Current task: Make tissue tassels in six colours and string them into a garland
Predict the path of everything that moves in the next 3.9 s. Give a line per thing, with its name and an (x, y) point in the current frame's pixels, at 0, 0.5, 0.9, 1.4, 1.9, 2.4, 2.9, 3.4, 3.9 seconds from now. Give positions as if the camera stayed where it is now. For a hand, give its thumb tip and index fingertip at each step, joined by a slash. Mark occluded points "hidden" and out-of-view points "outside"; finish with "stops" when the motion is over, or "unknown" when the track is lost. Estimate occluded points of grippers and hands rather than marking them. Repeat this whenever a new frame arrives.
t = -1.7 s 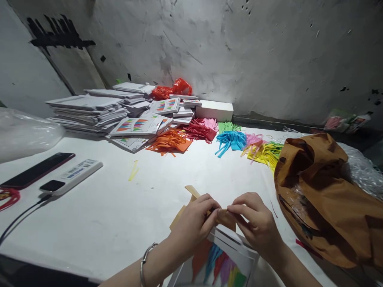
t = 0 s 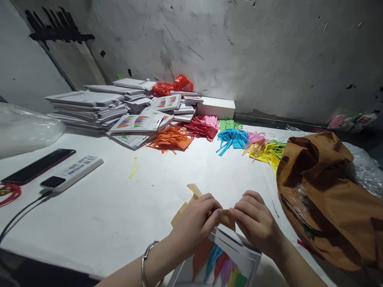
printed tassel garland packet: (217, 261) (216, 261) (211, 269) outside outside outside (192, 284) hidden hidden
left hand: (220, 210)/(221, 220) (218, 209)/(219, 220) (214, 206)/(218, 193) (207, 259)/(215, 254) (199, 271)/(208, 265) (196, 259)/(205, 242) (182, 258)/(191, 227) (101, 216)/(115, 201) (87, 215)/(95, 207)
right hand: (234, 212)/(228, 216) (237, 214)/(233, 219) (253, 239)/(252, 237) (228, 283)/(237, 286) (214, 275)/(219, 279) (220, 263)/(213, 251) (232, 281)/(228, 255) unknown

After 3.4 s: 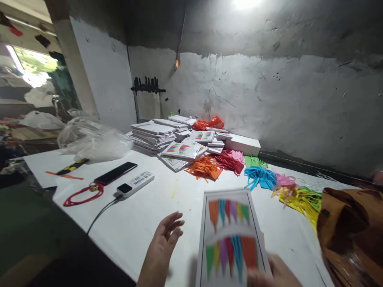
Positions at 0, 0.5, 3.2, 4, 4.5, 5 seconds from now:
stack of green fringed tissue: (311, 194) (311, 194) (319, 196) (321, 201) (320, 204) (317, 202)
brown fabric bag: (353, 238) (353, 238) (353, 238) outside outside outside
left hand: (180, 222)/(179, 213) (165, 219)/(162, 214) (298, 209)/(299, 202) (303, 199)/(302, 196) (313, 209)/(310, 207) (313, 209)/(310, 207)

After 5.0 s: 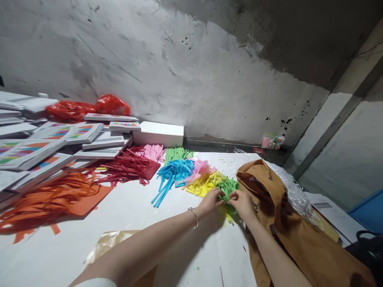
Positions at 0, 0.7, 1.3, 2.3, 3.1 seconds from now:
right hand: (226, 196)/(229, 197) (229, 198)/(230, 205) (225, 200)/(227, 197) (226, 200)/(231, 204) (224, 200)/(228, 202)

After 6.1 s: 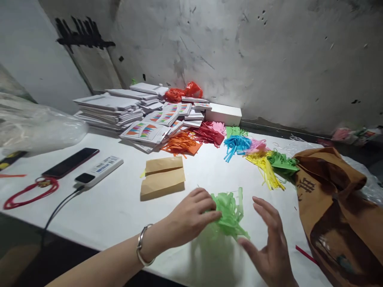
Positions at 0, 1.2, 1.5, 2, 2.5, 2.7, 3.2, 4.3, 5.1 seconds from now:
light green fringed tissue sheet: (226, 217) (215, 236) (220, 239) (218, 233) (249, 196) (225, 216) (222, 218) (220, 220) (219, 224)
left hand: (215, 213)/(224, 217) (194, 251)/(203, 253) (194, 254)/(206, 257) (195, 238)/(208, 230) (211, 179)/(227, 179) (183, 221)/(200, 207) (215, 230)/(222, 209) (206, 250)/(218, 232) (209, 251)/(215, 239)
right hand: (241, 233)/(250, 208) (225, 262)/(233, 237) (261, 263)/(256, 235) (244, 248)/(224, 233) (281, 222)/(271, 201) (252, 237)/(239, 222) (221, 229)/(224, 211) (228, 245)/(219, 237) (231, 245)/(223, 245)

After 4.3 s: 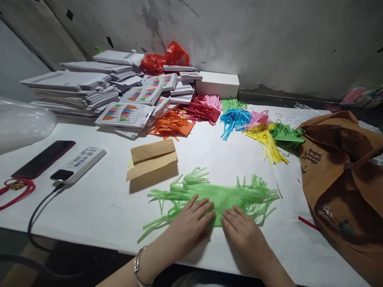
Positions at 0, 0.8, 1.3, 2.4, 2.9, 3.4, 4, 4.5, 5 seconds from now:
light green fringed tissue sheet: (218, 203) (218, 207) (219, 209) (218, 209) (222, 209) (218, 211) (218, 211) (219, 213) (215, 214)
left hand: (207, 231)/(217, 215) (210, 233)/(214, 222) (212, 234)/(215, 225) (205, 200)/(205, 203) (214, 220)/(223, 214) (204, 202)/(201, 208) (208, 206)/(211, 206) (208, 215)/(209, 218) (206, 209)/(208, 214)
right hand: (229, 227)/(218, 221) (231, 227)/(223, 228) (234, 227)/(228, 232) (224, 215)/(220, 215) (226, 213)/(221, 216) (231, 204)/(231, 210) (223, 208)/(221, 213) (234, 212)/(228, 215) (224, 208)/(222, 214)

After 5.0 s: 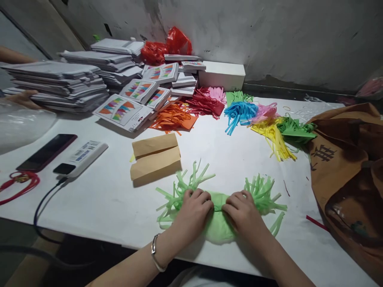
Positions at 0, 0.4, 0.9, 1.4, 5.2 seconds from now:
light green fringed tissue sheet: (218, 210) (219, 212) (224, 213) (227, 213) outside
left hand: (209, 205)/(212, 211) (215, 208)/(214, 213) (214, 209)/(212, 213) (214, 205)/(215, 210) (375, 217)/(351, 207)
right hand: (228, 205)/(227, 211) (223, 208)/(222, 215) (239, 214)/(234, 218) (238, 209)/(235, 213) outside/(354, 280)

